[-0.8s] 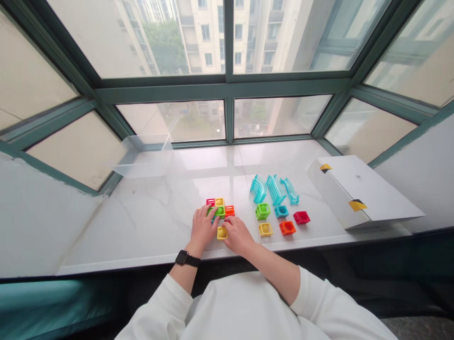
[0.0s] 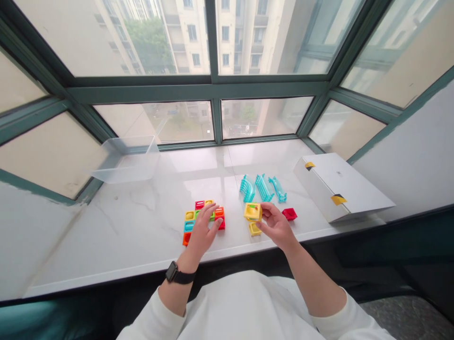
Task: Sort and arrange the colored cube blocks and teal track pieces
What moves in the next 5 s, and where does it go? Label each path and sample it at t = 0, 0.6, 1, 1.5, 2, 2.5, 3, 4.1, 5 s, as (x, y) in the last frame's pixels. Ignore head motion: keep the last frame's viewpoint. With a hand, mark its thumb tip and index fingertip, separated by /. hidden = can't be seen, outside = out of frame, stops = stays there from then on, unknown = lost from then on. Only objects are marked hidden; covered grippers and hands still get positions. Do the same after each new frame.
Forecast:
yellow cube block: (253, 212) (251, 222) (254, 222) (252, 223) (271, 212) (272, 222) (260, 226) stops
left hand: (218, 219)/(219, 207) (237, 231)/(248, 228) (251, 239)/(254, 226) (239, 220)/(248, 221) (249, 233)/(246, 225) (254, 237)/(250, 222) stops
right hand: (257, 223)/(259, 207) (256, 230)/(254, 218) (259, 232)/(257, 219) (255, 232)/(258, 212) (274, 220)/(273, 204) (277, 229)/(272, 215) (267, 230)/(259, 219) stops

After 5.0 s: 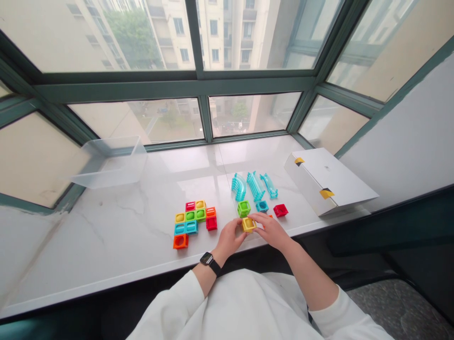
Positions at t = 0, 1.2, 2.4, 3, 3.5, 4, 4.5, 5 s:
orange cube block: (180, 242) (180, 241) (178, 235) (215, 226) (227, 227) (269, 221) (281, 214) (271, 219)
left hand: (246, 234)/(244, 223) (186, 240)/(172, 231) (168, 232)/(174, 229) (211, 223)/(219, 220) (222, 226)/(226, 227) (262, 231)/(262, 227) (275, 248)/(274, 232) (275, 248)/(272, 229)
right hand: (255, 228)/(247, 217) (213, 230)/(201, 219) (195, 237)/(190, 218) (223, 232)/(221, 217) (234, 233)/(228, 216) (272, 225)/(269, 209) (286, 220)/(281, 204) (277, 223)/(269, 208)

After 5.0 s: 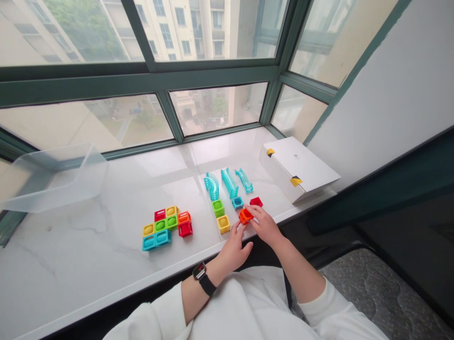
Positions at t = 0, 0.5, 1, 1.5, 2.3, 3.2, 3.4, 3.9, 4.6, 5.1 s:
orange cube block: (246, 215) (245, 215) (245, 215) (244, 215) (237, 221) stops
red cube block: (185, 229) (185, 229) (185, 229) (185, 229) (185, 229) (185, 229) (187, 232) (193, 237) (190, 224) (190, 230)
left hand: (251, 244)/(248, 225) (251, 244)/(248, 223) (250, 244)/(247, 223) (250, 243)/(246, 223) (192, 237)/(197, 234) (178, 230)/(182, 220) (181, 230)/(185, 221) (180, 229)/(185, 222) (181, 241)/(180, 226) (186, 246)/(179, 231)
right hand: (253, 219)/(244, 205) (252, 219)/(242, 205) (252, 219)/(243, 205) (252, 219)/(242, 205) (248, 217)/(245, 202) (190, 245)/(184, 231) (191, 245)/(185, 234) (198, 242)/(196, 241) (193, 230)/(196, 229) (193, 235)/(195, 236)

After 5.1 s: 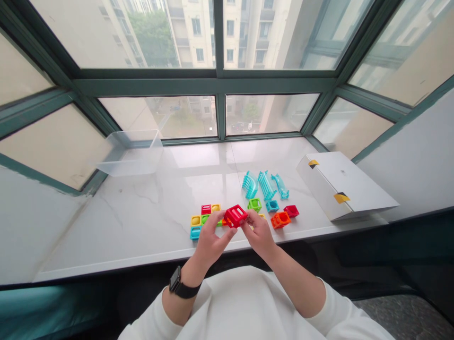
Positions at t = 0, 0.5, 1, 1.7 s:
red cube block: (236, 216) (242, 220) (238, 213) (266, 208)
left hand: (233, 228)/(228, 214) (242, 230)/(237, 217) (238, 218)/(233, 205) (266, 210)/(263, 202)
right hand: (240, 220)/(241, 222) (244, 218)/(248, 225) (244, 218)/(246, 203) (265, 215)/(269, 195)

